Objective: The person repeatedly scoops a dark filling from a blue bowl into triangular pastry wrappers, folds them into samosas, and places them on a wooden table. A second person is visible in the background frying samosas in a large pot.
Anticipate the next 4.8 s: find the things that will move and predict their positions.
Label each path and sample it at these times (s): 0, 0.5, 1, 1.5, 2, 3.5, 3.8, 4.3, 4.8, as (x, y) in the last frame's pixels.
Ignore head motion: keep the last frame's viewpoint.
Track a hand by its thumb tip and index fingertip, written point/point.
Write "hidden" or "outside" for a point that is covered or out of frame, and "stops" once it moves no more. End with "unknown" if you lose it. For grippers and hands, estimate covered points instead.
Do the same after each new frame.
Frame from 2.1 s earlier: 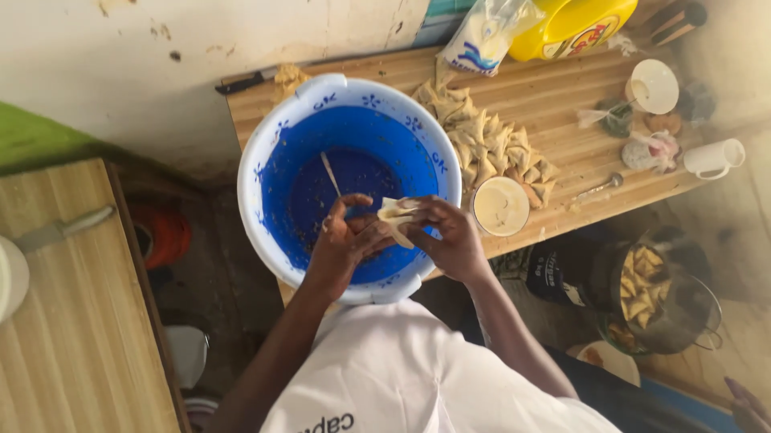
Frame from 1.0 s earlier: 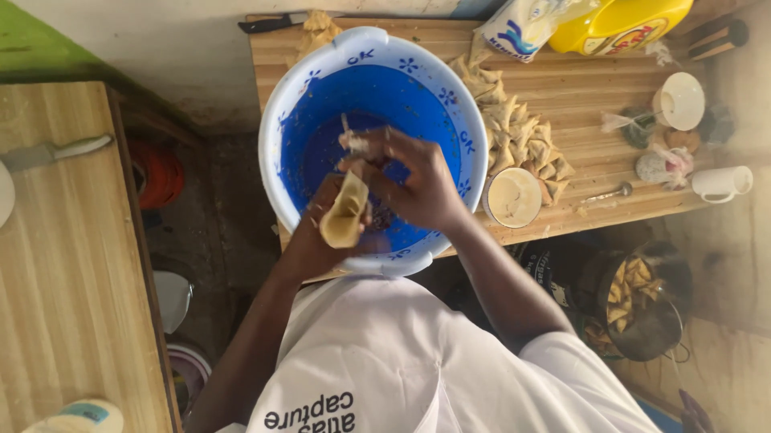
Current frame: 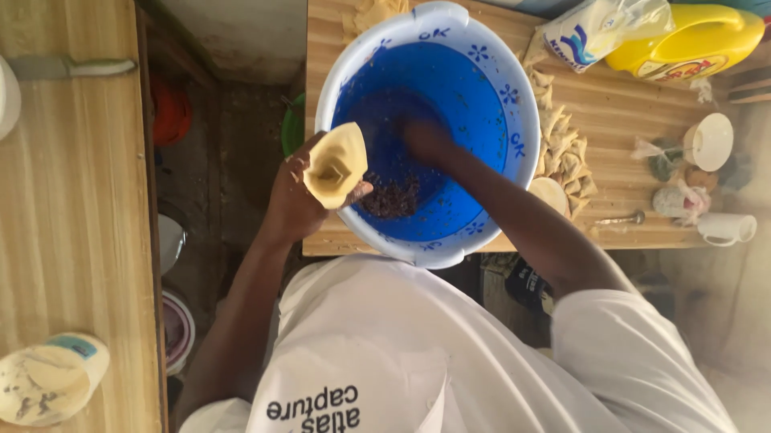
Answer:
metal spoon: (408, 137) (419, 132) (444, 182) (454, 183) (420, 139) stops
triangular samosa pastry wrapper: (336, 166) (340, 173) (359, 173) (423, 185) (443, 208) (479, 193) (457, 186) (472, 172) (518, 211)
left hand: (370, 192)/(349, 144) (374, 199)/(353, 152) (389, 200)/(374, 158) (448, 210)/(450, 173) (450, 239)/(461, 191) (495, 204)/(496, 183) (473, 189)/(473, 169) (488, 180)/(489, 159) (517, 230)/(534, 200)
right hand: (409, 140)/(405, 138) (449, 132)/(432, 121) (468, 174)/(460, 176) (484, 194)/(475, 183) (470, 184)/(488, 150) (501, 202)/(517, 186) (521, 235)/(533, 215) (503, 215)/(534, 210) (550, 259)/(577, 231)

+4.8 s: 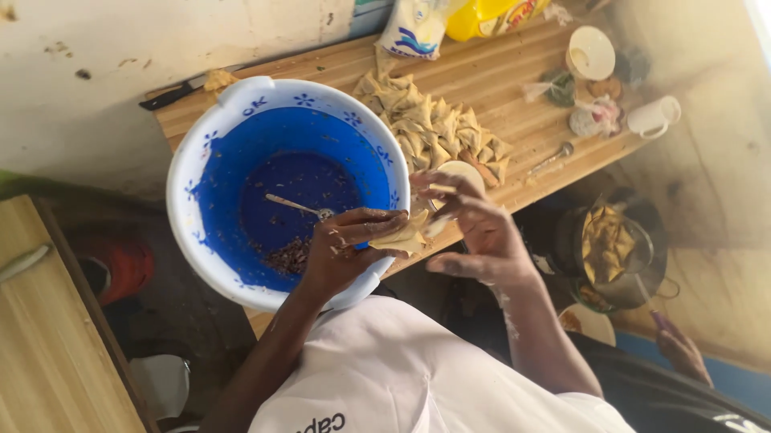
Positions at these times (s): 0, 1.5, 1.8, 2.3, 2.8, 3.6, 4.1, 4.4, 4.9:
metal spoon: (299, 207) (299, 207) (299, 207) (299, 207) (299, 207) (299, 207) (299, 207) (319, 222) (344, 239)
triangular samosa pastry wrapper: (402, 236) (471, 156) (454, 156) (454, 156) hidden hidden hidden hidden hidden
triangular samosa pastry wrapper: (404, 238) (404, 238) (408, 237) (423, 233) (392, 204) (346, 221) (269, 253) (244, 289) (260, 265)
left hand: (405, 253)/(402, 224) (478, 170)/(481, 140) (418, 221)/(417, 189) (385, 251)/(387, 221) (399, 233)/(401, 206) (345, 230)/(313, 184) (295, 281)/(257, 242) (261, 307)/(238, 281) (276, 293)/(222, 249)
right hand: (425, 274)/(440, 239) (434, 252)/(442, 229) (424, 247)/(430, 229) (425, 234)/(428, 222) (416, 227)/(423, 205) (345, 222)/(344, 205) (298, 197)/(293, 192) (314, 198)/(311, 200) (352, 231)/(345, 233)

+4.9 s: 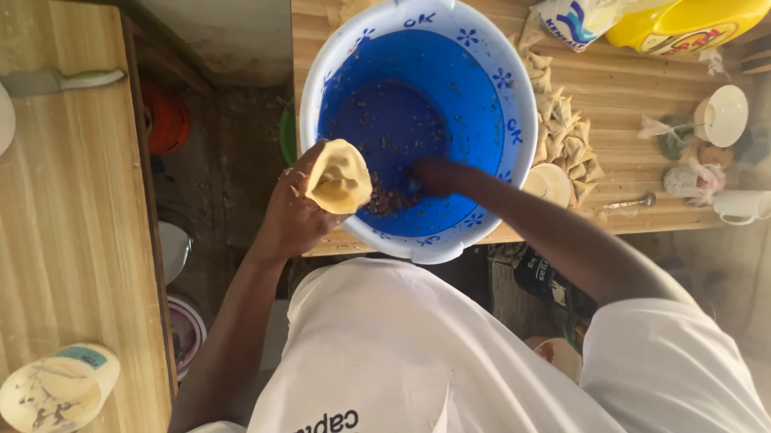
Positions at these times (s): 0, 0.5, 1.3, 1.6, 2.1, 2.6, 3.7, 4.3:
metal spoon: (410, 188) (466, 181) (378, 132) stops
triangular samosa pastry wrapper: (339, 177) (386, 175) (424, 191) (429, 173) (436, 196) (494, 213) (477, 196) (453, 166)
left hand: (363, 210)/(331, 143) (403, 207)/(405, 160) (448, 228)/(436, 202) (451, 214)/(441, 186) (443, 218)/(420, 193) (493, 178)/(513, 167) (476, 207)/(480, 182) (432, 180)/(435, 160)
right hand: (423, 183)/(412, 182) (507, 198)/(495, 184) (470, 190)/(482, 165) (464, 220)/(472, 165) (462, 208)/(479, 180) (500, 218)/(518, 199) (539, 216)/(568, 201) (462, 210)/(470, 202)

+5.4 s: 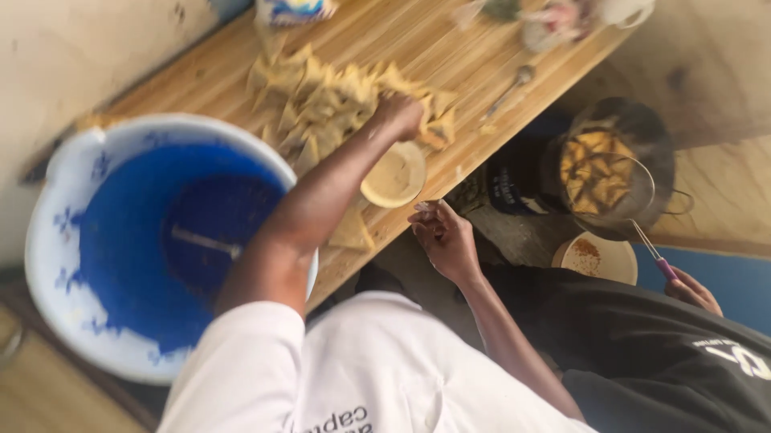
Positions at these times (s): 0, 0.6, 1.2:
left hand: (415, 131)/(412, 122) (249, 241)/(254, 205) (233, 340)/(243, 323)
right hand: (415, 226)/(416, 208) (368, 237)/(359, 223) (336, 212)/(332, 205)

